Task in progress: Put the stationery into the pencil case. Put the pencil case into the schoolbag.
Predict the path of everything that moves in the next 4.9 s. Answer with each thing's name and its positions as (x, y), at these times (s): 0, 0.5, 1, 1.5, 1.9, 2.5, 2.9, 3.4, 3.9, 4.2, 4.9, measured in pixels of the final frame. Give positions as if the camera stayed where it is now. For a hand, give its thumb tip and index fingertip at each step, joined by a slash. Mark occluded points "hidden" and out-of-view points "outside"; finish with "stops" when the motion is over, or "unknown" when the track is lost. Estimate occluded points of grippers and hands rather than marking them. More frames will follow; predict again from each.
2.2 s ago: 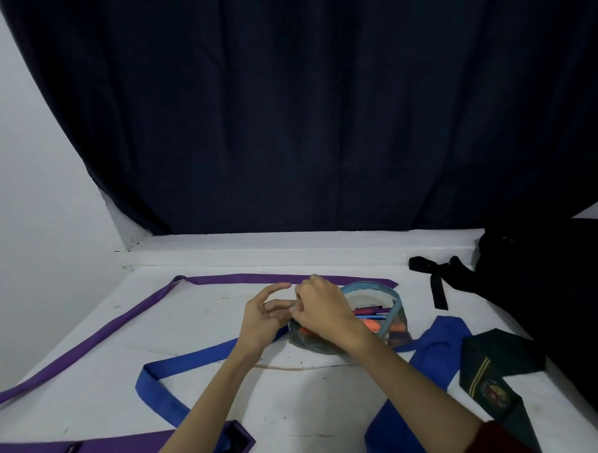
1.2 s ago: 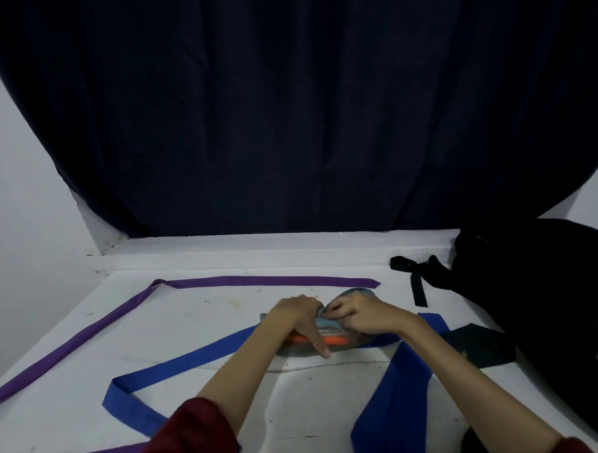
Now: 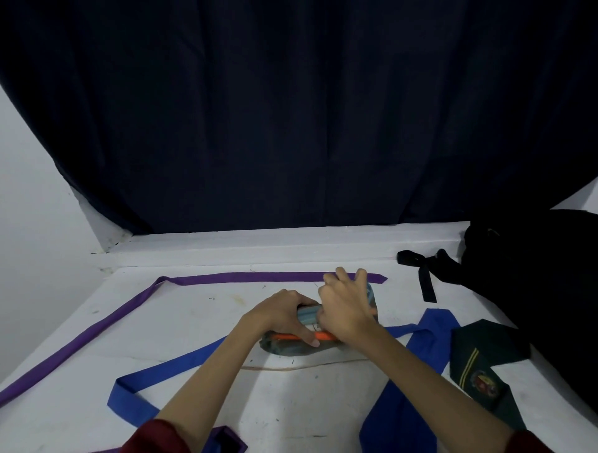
translucent pencil case with blue zipper: (320, 325) (325, 324) (327, 323) (327, 325) (325, 324) (323, 323) (375, 297) (520, 297) (574, 266) (582, 249) (570, 239)
black ASUS backpack: (547, 290) (547, 290) (547, 290) (547, 290) (547, 290) (547, 290) (547, 290) outside outside outside outside
left hand: (321, 339)/(318, 308) (323, 340)/(325, 307) (326, 337)/(324, 305) (326, 338)/(324, 304) (326, 338)/(324, 304) (323, 338)/(321, 308) (386, 301)/(377, 276) (536, 277)/(534, 291) (594, 239)/(584, 259) (583, 225)/(592, 248) (568, 223)/(568, 234)
right hand: (320, 302)/(324, 293) (377, 283)/(373, 275) (374, 286)/(370, 287) (379, 295)/(378, 293) (372, 285)/(369, 277) (404, 280)/(406, 279) (533, 283)/(536, 277) outside outside outside outside

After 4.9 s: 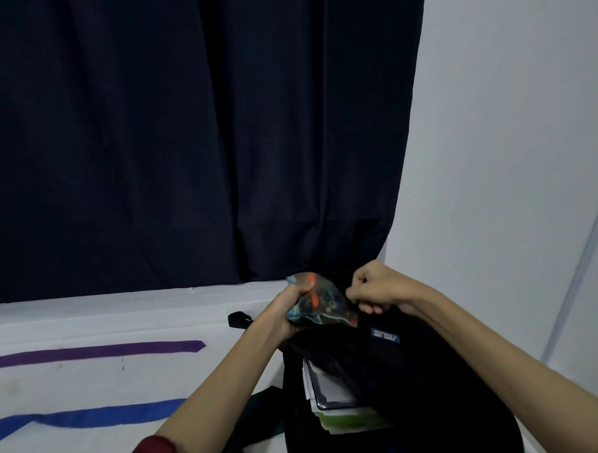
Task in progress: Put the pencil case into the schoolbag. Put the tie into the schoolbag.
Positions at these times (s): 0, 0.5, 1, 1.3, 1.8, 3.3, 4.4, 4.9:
translucent pencil case with blue zipper: (320, 302) (322, 301) (340, 303) (348, 309) hidden hidden hidden hidden
black ASUS backpack: (397, 374) (394, 368) (394, 354) (390, 359) (344, 329) stops
dark green tie with crest: (259, 417) (259, 417) (259, 417) (259, 417) (259, 417) (215, 231) (184, 226) (249, 234)
left hand: (315, 287)/(321, 297) (320, 292)/(301, 280) (341, 301)/(326, 283) (345, 323)/(338, 297) (230, 360)/(243, 350) (179, 252)/(179, 253) (190, 122)/(220, 135) (233, 125)/(246, 125)
right hand: (351, 296)/(357, 297) (346, 289)/(357, 293) (358, 284)/(367, 287) (356, 287)/(364, 293) (325, 353)/(324, 335) (369, 206)/(359, 203) (222, 115)/(214, 149) (240, 102)/(254, 110)

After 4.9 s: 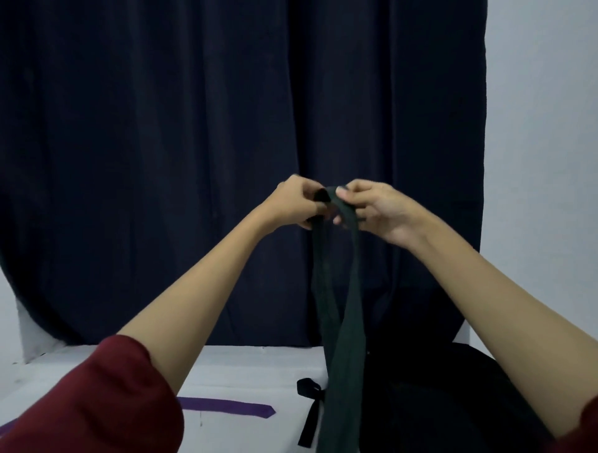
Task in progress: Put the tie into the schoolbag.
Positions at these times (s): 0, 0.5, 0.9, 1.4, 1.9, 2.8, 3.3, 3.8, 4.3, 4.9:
dark green tie with crest: (339, 304) (331, 276) (338, 284) (331, 282) (338, 297) (315, 323) (349, 333) (337, 351) (341, 335) (314, 338)
left hand: (322, 208)/(332, 208) (325, 174)/(330, 182) (326, 169)/(346, 187) (327, 187)/(342, 180) (330, 207)/(363, 233) (305, 219)/(330, 242) (361, 293)/(371, 284) (335, 267)/(350, 260) (294, 264)/(300, 268) (303, 241)/(325, 241)
right hand: (332, 193)/(344, 200) (334, 205)/(346, 211) (332, 197)/(352, 199) (356, 188)/(346, 235) (328, 196)/(329, 202) (323, 243)/(327, 260) (334, 225)/(339, 236) (330, 274)/(329, 306) (337, 310)/(329, 315) (321, 286)/(312, 300)

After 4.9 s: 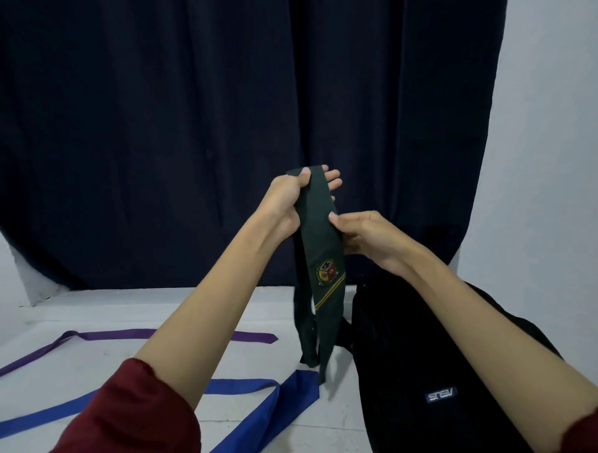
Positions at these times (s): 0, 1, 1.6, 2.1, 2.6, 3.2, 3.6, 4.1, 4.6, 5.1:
dark green tie with crest: (321, 262) (354, 294) (386, 266) (356, 270) (364, 266) (363, 274) (371, 272) (358, 267) (370, 258) (358, 263)
left hand: (308, 171)/(329, 171) (357, 242)/(357, 230) (322, 300)/(326, 320) (334, 224)/(334, 215) (331, 192)/(334, 191) (362, 210)/(369, 217) (379, 209)/(381, 214) (370, 223)/(371, 224) (355, 293)/(356, 276) (355, 221)/(362, 206)
right hand: (326, 215)/(317, 230) (340, 188)/(342, 202) (380, 141)/(378, 156) (347, 170)/(346, 180) (353, 162)/(357, 170) (354, 174)/(354, 184) (362, 165)/(358, 176) (362, 173)/(366, 178) (387, 160)/(385, 162) (352, 173)/(355, 175)

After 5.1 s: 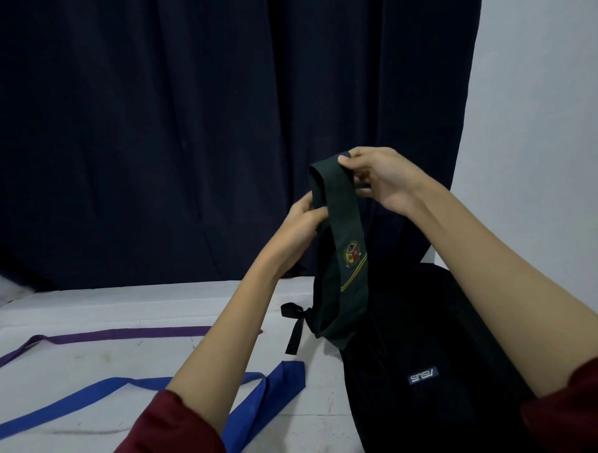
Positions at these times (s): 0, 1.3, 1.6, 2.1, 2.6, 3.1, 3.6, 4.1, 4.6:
dark green tie with crest: (342, 252) (339, 243) (341, 233) (332, 252) (339, 256) (330, 271) (336, 281) (335, 271) (329, 276)
left hand: (338, 210)/(344, 195) (346, 296)/(353, 287) (340, 321)/(342, 305) (351, 250)/(356, 244) (354, 264)/(361, 265) (349, 255)/(349, 243) (353, 231)/(351, 227) (340, 237)/(344, 225) (337, 232)/(334, 220)
right hand: (334, 161)/(337, 164) (352, 133)/(352, 136) (357, 123)/(354, 123) (338, 144)/(337, 145) (343, 145)/(343, 145) (369, 189)/(368, 200) (346, 226)/(336, 209) (345, 224)/(335, 205) (349, 232)/(332, 235)

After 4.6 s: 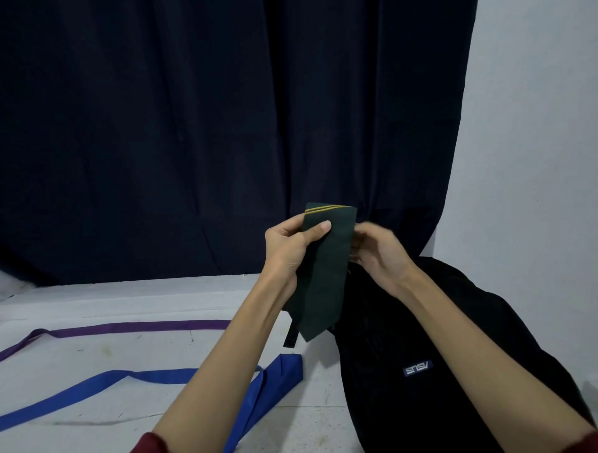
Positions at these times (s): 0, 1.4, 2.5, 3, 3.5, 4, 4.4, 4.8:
black ASUS backpack: (443, 361) (443, 361) (443, 361) (443, 361) (443, 361) (443, 361) (443, 361) (432, 357)
dark green tie with crest: (324, 269) (339, 248) (349, 250) (342, 259) (340, 265) (325, 265) (315, 320) (319, 314)
left hand: (333, 225)/(329, 213) (353, 266)/(363, 262) (356, 234)/(359, 242) (350, 245)/(351, 243) (348, 257)/(348, 249) (327, 252)/(332, 254) (320, 303)/(305, 284) (328, 303)/(328, 284)
right hand: (344, 225)/(327, 229) (340, 184)/(333, 193) (358, 177)/(362, 193) (354, 187)/(348, 206) (336, 204)/(338, 209) (362, 190)/(354, 207) (356, 311)/(376, 294) (377, 288)/(386, 284)

